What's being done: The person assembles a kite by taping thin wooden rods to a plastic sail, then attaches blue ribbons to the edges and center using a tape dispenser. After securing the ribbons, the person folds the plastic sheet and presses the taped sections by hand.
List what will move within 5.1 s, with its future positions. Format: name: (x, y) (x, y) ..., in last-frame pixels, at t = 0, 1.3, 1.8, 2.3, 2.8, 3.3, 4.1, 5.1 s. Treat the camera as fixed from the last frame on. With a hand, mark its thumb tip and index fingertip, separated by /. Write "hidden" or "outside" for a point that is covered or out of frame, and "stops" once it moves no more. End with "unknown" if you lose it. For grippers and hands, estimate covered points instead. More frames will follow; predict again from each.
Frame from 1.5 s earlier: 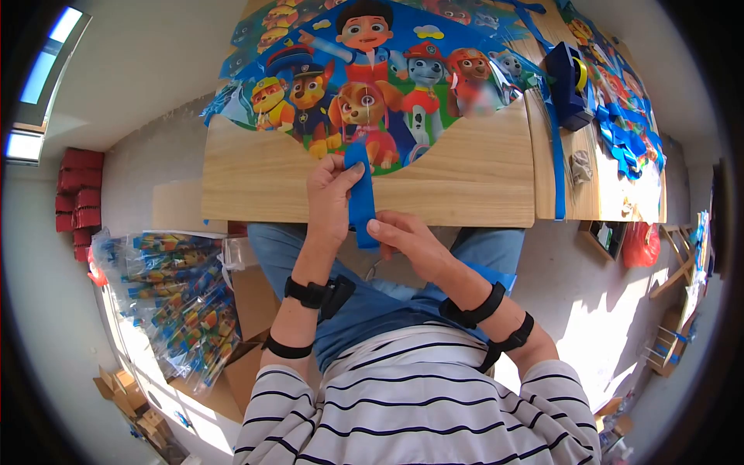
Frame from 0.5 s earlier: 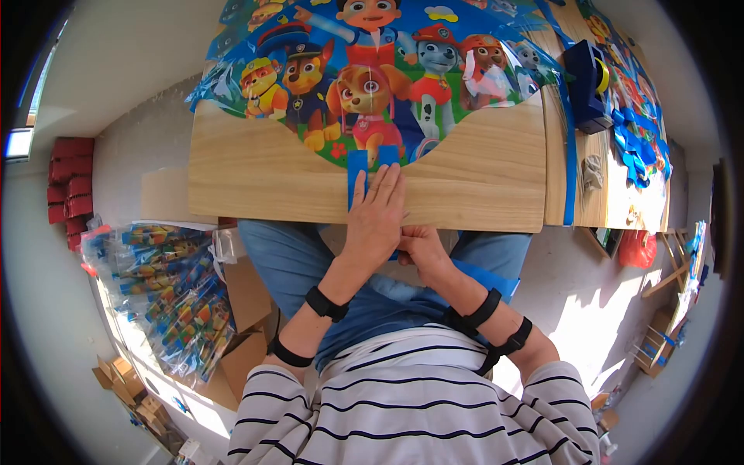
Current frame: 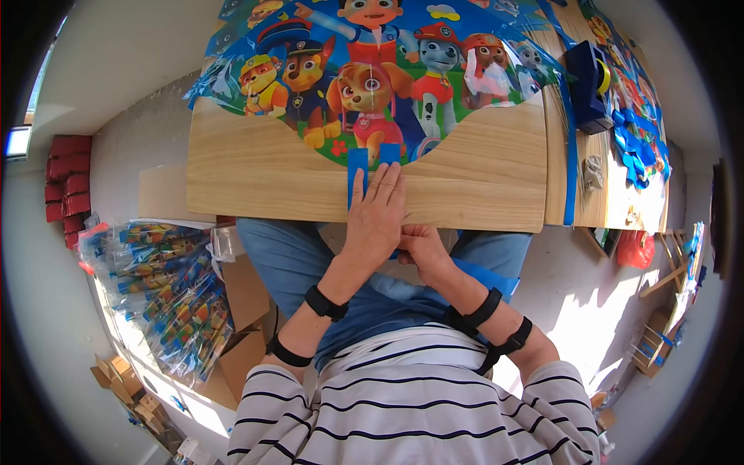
long blue ribbon: (358, 180) (358, 178) (358, 179) (358, 177) (359, 176) (362, 172) (373, 172) (370, 171)
right hand: (390, 238)/(386, 241) (389, 239)/(385, 242) (389, 239)/(385, 242) (408, 246)/(413, 242) (392, 150)/(405, 147) (397, 144)/(408, 139) (611, 111)/(613, 115) (612, 135)/(607, 135)

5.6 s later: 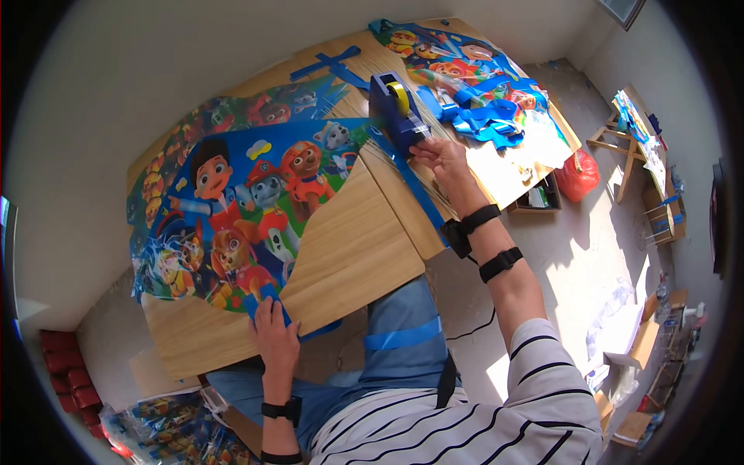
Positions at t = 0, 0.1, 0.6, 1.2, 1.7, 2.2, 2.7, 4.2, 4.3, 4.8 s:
long blue ribbon: (255, 309) (254, 310) (253, 311) (250, 314) (250, 315) (256, 313) (255, 314) (287, 325) stops
piece of clear tape: hidden hidden (417, 145) (329, 186) (264, 285) (269, 285) (266, 287) hidden hidden hidden
left hand: (295, 326)/(276, 304) (296, 326)/(276, 304) (296, 326)/(275, 305) (294, 324)/(272, 304) (288, 323)/(270, 305) (283, 323)/(269, 306) (283, 324)/(270, 307) (280, 317)/(262, 295) stops
right hand: (428, 139)/(426, 138) (429, 139)/(427, 139) (422, 141)/(420, 140) (330, 187)/(332, 189) (263, 284)/(273, 282) (263, 283)/(278, 275) (270, 277)/(275, 274) (266, 280)/(270, 276) (266, 278)/(272, 273) (261, 279)/(272, 283)

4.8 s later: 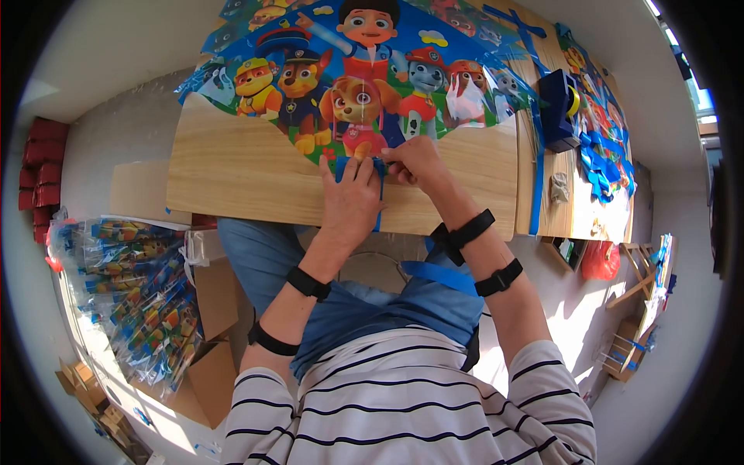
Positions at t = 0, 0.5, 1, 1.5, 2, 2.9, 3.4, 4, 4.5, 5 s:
cartoon-printed plastic kite sail: (364, 71) (364, 71) (364, 71) (334, 129) (345, 158) (277, 214) (320, 300) (339, 261) (247, 237) (220, 234)
long blue ribbon: (379, 209) (378, 208) (378, 199) (386, 233) (425, 255) hidden hidden hidden (502, 356) (551, 354)
right hand: (381, 151)/(387, 161) (383, 160)/(395, 156) (379, 153)/(391, 149) (395, 150)/(410, 117) (343, 138)/(360, 118) (331, 233)/(327, 230) (427, 388)/(468, 382) (475, 310)/(509, 345) (482, 274)/(504, 214) (546, 312)/(535, 242)

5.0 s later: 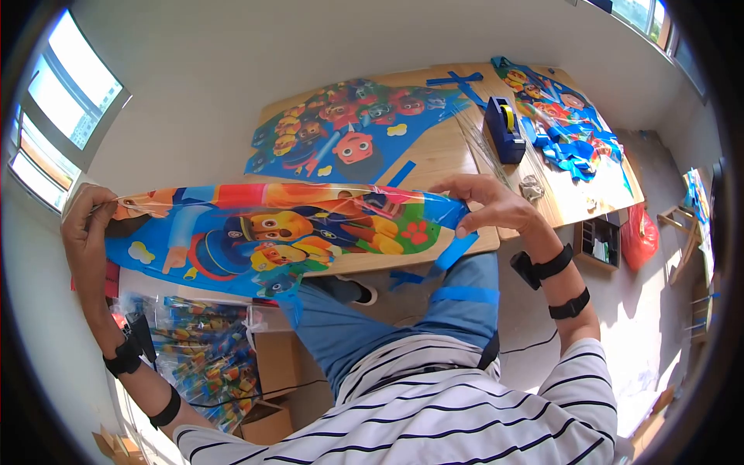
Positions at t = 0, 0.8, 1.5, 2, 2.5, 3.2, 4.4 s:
cartoon-printed plastic kite sail: (267, 230) (261, 230) (255, 232) (300, 137) (202, 59) (341, 170) (348, 195)
long blue ribbon: (456, 249) (433, 241) (436, 255) (427, 160) (369, 51) (455, 153) (455, 153)
left hand: (107, 201)/(107, 205) (111, 199)/(112, 201) (123, 183)/(127, 191) (201, 89)/(199, 87) (184, 79)/(183, 77) (297, 237)/(296, 223) (295, 210)/(286, 202)
right hand: (458, 236)/(435, 201) (405, 208)/(409, 193) (423, 235)/(411, 201) (398, 70)/(397, 70) outside (418, 207)/(418, 185) (365, 277)/(356, 238)

